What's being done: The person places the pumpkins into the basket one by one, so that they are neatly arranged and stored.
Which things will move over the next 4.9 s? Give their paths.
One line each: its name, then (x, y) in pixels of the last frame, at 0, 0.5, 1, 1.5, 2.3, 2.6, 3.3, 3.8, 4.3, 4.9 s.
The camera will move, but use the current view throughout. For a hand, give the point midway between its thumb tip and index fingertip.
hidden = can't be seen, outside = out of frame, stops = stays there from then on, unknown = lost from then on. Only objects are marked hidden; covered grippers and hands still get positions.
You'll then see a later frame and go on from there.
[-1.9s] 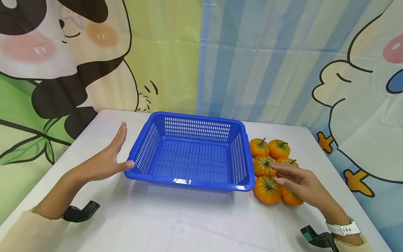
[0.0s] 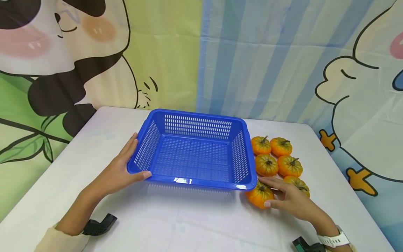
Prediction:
small orange pumpkin: (260, 195) (262, 190) (272, 178) (270, 161) (248, 137) (236, 128) (218, 123) (207, 122) (193, 122) (180, 126)
right hand: (259, 192) (263, 188) (273, 176) (274, 158) (252, 133) (239, 125) (221, 119) (207, 117) (192, 119) (178, 122)

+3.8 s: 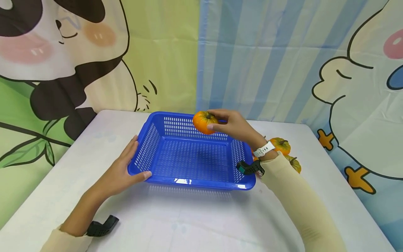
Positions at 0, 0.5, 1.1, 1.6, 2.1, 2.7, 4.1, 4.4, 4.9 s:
small orange pumpkin: (205, 122) (192, 123) (179, 127) (177, 140) (183, 143) (178, 146) (173, 142) stops
right hand: (206, 118) (191, 120) (177, 124) (174, 136) (179, 140) (180, 141) (180, 119) (188, 112) (212, 109)

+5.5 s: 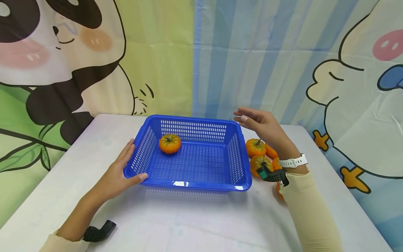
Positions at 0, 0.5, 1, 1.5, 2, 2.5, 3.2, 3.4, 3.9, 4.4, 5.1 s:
small orange pumpkin: (260, 166) (260, 166) (260, 166) (260, 166) (260, 166) (260, 166) (260, 171) (259, 172) (258, 173) (259, 164) (260, 154)
right hand: (237, 114) (252, 128) (262, 140) (269, 144) (271, 150) (265, 156) (260, 157) (261, 159) (259, 164) (261, 156) (266, 147)

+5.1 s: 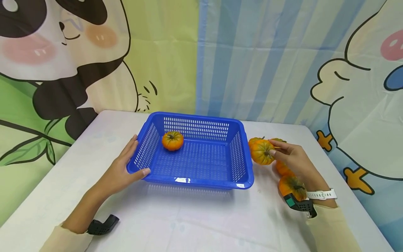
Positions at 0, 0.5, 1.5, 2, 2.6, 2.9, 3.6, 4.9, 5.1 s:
small orange pumpkin: (263, 152) (261, 143) (242, 129) (233, 124) (221, 120) (215, 117) (203, 122) (195, 139) (197, 141)
right hand: (268, 146) (267, 137) (247, 122) (238, 118) (224, 113) (218, 111) (204, 116) (195, 132) (195, 134)

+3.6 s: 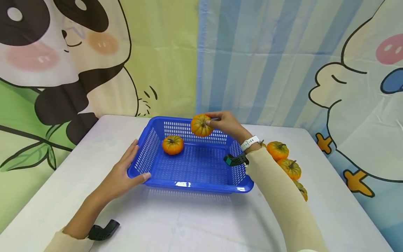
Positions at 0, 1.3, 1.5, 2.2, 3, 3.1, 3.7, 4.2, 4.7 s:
small orange pumpkin: (202, 125) (195, 142) (197, 144) (198, 147) stops
right hand: (204, 119) (195, 136) (195, 137) (197, 141) (198, 142) (197, 141) (196, 135) (198, 132) (199, 127)

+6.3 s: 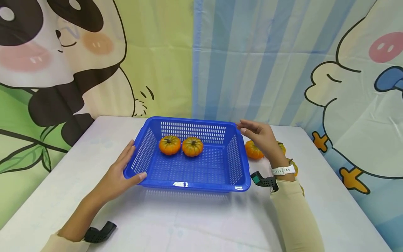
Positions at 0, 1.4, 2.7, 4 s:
small orange pumpkin: (254, 150) (254, 150) (249, 151) (248, 142)
right hand: (240, 125) (257, 133) (252, 143) (254, 135)

